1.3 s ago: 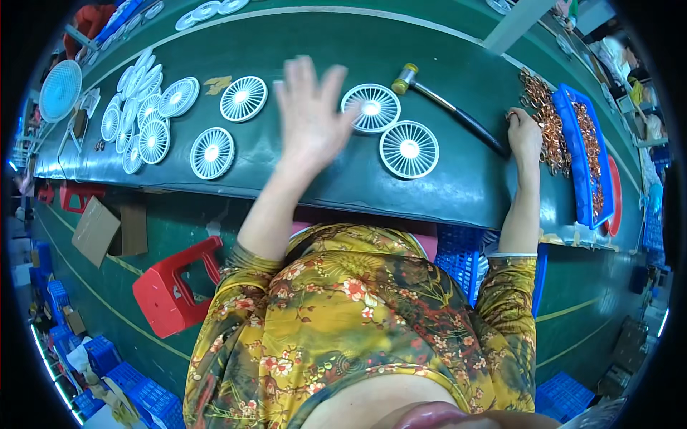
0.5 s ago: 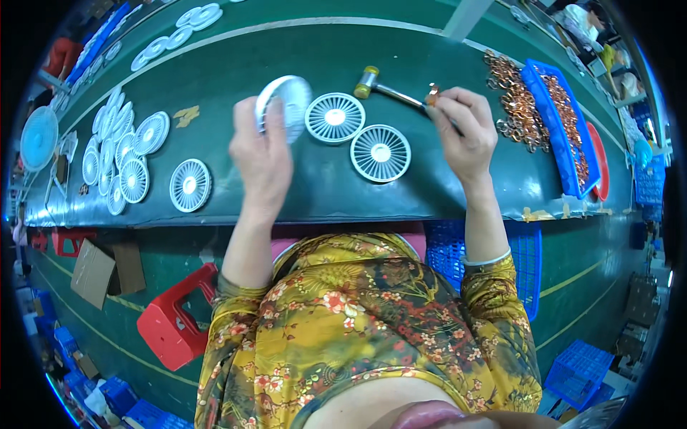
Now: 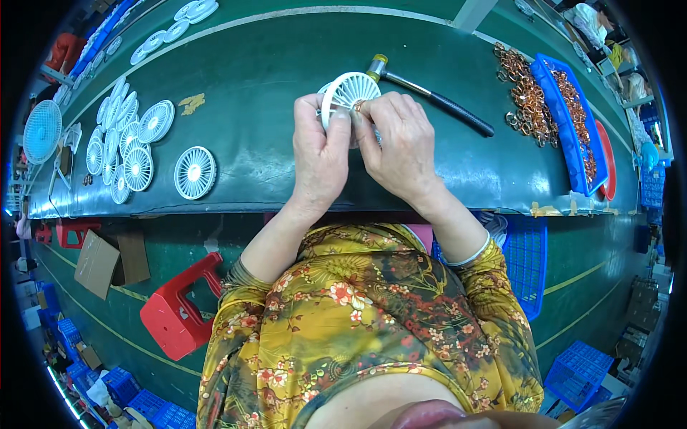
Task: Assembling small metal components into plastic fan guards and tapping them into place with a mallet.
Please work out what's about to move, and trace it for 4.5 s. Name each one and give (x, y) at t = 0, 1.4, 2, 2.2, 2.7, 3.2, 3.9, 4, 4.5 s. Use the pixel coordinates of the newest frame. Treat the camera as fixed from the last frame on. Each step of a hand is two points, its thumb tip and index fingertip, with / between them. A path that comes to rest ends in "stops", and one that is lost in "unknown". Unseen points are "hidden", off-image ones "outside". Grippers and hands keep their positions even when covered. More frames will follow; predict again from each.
white round fan guard: (351, 104) (301, 116) stops
white round fan guard: (194, 173) (194, 173) (201, 151) (261, 134) (331, 132) (344, 159) (256, 120) stops
small copper ring: hidden (505, 96) (449, 91) (407, 109) hidden hidden hidden hidden hidden
left hand: (338, 109)/(334, 102) (273, 135)/(235, 109) (197, 154)/(198, 153) (241, 132)/(255, 128) (319, 135)/(321, 118) (337, 155)/(340, 119) (276, 153)/(270, 118) (286, 147)/(277, 115) (155, 150)/(123, 172)
right hand: (356, 119)/(365, 118) (502, 97)/(506, 105) (449, 105)/(452, 95) (404, 127)/(410, 115) (338, 138)/(348, 136) (352, 167)/(335, 146) (489, 85)/(499, 81) (496, 89)/(505, 91) (499, 94)/(508, 100)

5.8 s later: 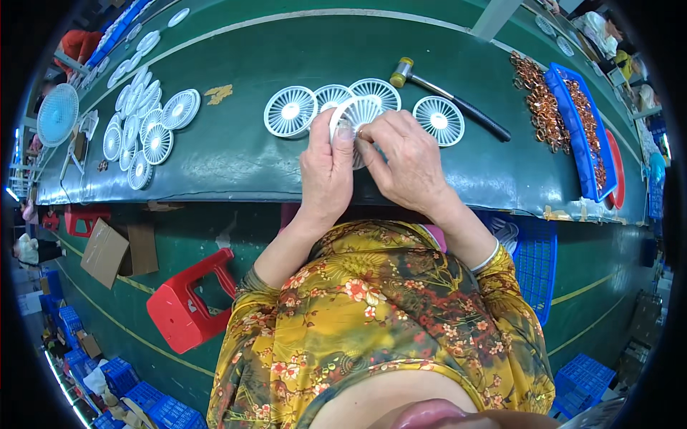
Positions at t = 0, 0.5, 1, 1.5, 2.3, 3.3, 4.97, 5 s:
white round fan guard: (356, 129) (377, 182) (240, 109) (250, 112) stops
white round fan guard: (157, 144) (157, 144) (157, 144) (150, 147) (279, 104) (448, 133) (224, 125) (218, 127)
left hand: (343, 126)/(339, 108) (367, 175)/(371, 142) (250, 121)/(243, 101) (175, 130)/(143, 142) (258, 119)/(261, 110) (451, 174)/(450, 139) (240, 129)/(230, 121) (238, 129)/(228, 120)
right hand: (364, 143)/(370, 139) (382, 196)/(366, 164) (508, 84)/(517, 88) (521, 87)/(525, 95) (433, 127)/(442, 121) (459, 171)/(457, 145) (531, 110)/(537, 117) (529, 111)/(536, 117)

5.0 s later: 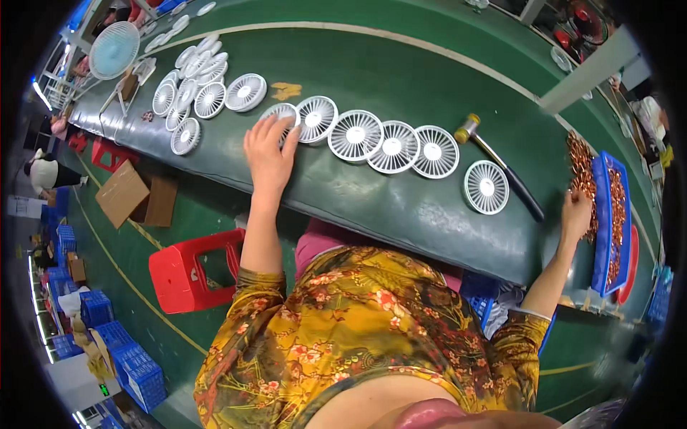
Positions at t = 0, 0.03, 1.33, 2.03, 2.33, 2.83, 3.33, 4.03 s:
mallet with yellow head and black handle: (502, 165) (502, 165) (528, 237) (489, 248) (501, 202) (487, 209) (445, 214) (406, 165)
white round fan guard: (486, 188) (486, 188) (486, 187) (513, 177) stops
white round fan guard: (434, 151) (434, 151) (434, 151) (435, 149) (460, 164) (473, 148) stops
white round fan guard: (393, 147) (393, 147) (393, 147) (393, 147) (393, 147) (409, 154) (420, 140) (420, 140)
white round fan guard: (355, 136) (355, 136) (355, 136) (355, 136) (355, 136) (355, 136) (365, 145) (366, 78)
white round fan guard: (316, 119) (316, 119) (316, 119) (316, 119) (316, 119) (316, 119) (316, 119) (344, 140)
white round fan guard: (280, 123) (273, 124) (264, 123) stops
left hand: (294, 131)/(286, 119) (291, 130)/(284, 118) (479, 205)/(490, 145) (422, 167)/(440, 100) (448, 176)/(464, 108) (407, 174)/(419, 100) (358, 164)/(364, 92) (356, 164)/(336, 91)
right hand: (568, 188)/(572, 196) (566, 188)/(571, 196) (524, 265)/(530, 244) (503, 269)/(505, 249) (504, 233)/(507, 211) (491, 238)/(492, 216) (461, 235)/(461, 211) (425, 197)/(425, 179)

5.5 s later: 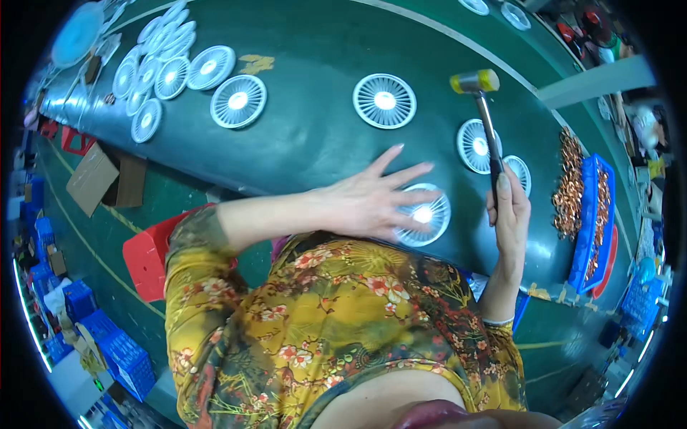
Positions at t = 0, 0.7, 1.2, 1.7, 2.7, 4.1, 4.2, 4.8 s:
mallet with yellow head and black handle: (493, 150) (397, 145) (359, 146) (465, 174) (490, 106) (504, 165) stops
white round fan guard: (421, 214) (463, 26) stops
white round fan guard: (238, 102) (284, 122) (281, 126) (326, 132) outside stops
white round fan guard: hidden hidden hidden hidden hidden (275, 3) outside (476, 192)
small copper ring: hidden hidden hidden hidden hidden (546, 195) (548, 199) (480, 194)
left hand: (398, 233)/(429, 221) (305, 136)/(285, 80) (308, 139)/(262, 69) (335, 163)/(335, 103) outside (269, 17)/(265, 9) (274, 10)/(268, 5) (454, 179)/(460, 155)
right hand: (501, 177)/(495, 159) (426, 174)/(424, 152) (392, 168)/(390, 141) (465, 195)/(478, 193) (496, 128)/(510, 138) (544, 199)/(546, 199) (547, 205)/(549, 203) (465, 205)/(479, 209)

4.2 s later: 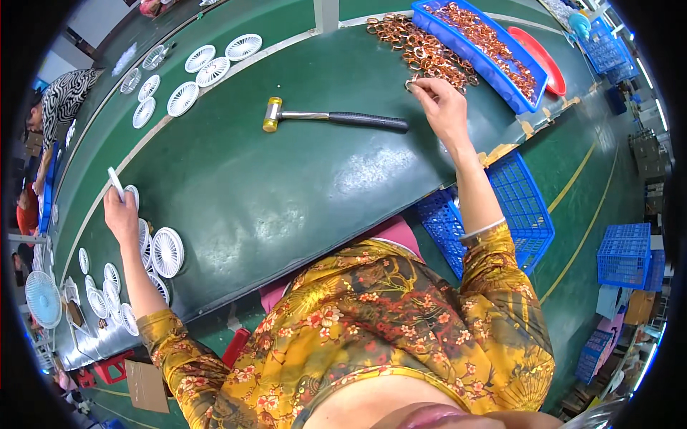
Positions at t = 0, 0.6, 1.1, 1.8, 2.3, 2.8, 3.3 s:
white round fan guard: (116, 184) (281, 185) (298, 204) (293, 186) stops
white round fan guard: (166, 252) (166, 252) (166, 252) (166, 252) (164, 251) (261, 198) (274, 190)
small copper ring: (411, 85) (293, 178) hidden hidden hidden hidden hidden
small copper ring: hidden (405, 92) (405, 92) (386, 93) (373, 94) (263, 226) hidden
left hand: (126, 191)/(122, 192) (268, 192)/(262, 169) (292, 208)/(286, 176) (298, 196)/(271, 164) (170, 249)/(156, 250) (230, 200)/(251, 191) (271, 204)/(268, 196)
right hand: (414, 90)/(416, 86) (297, 196)/(302, 189) (309, 217)/(300, 196) (411, 77)/(419, 81) (384, 100)/(386, 95) (295, 213)/(297, 205) (284, 199)/(291, 192)

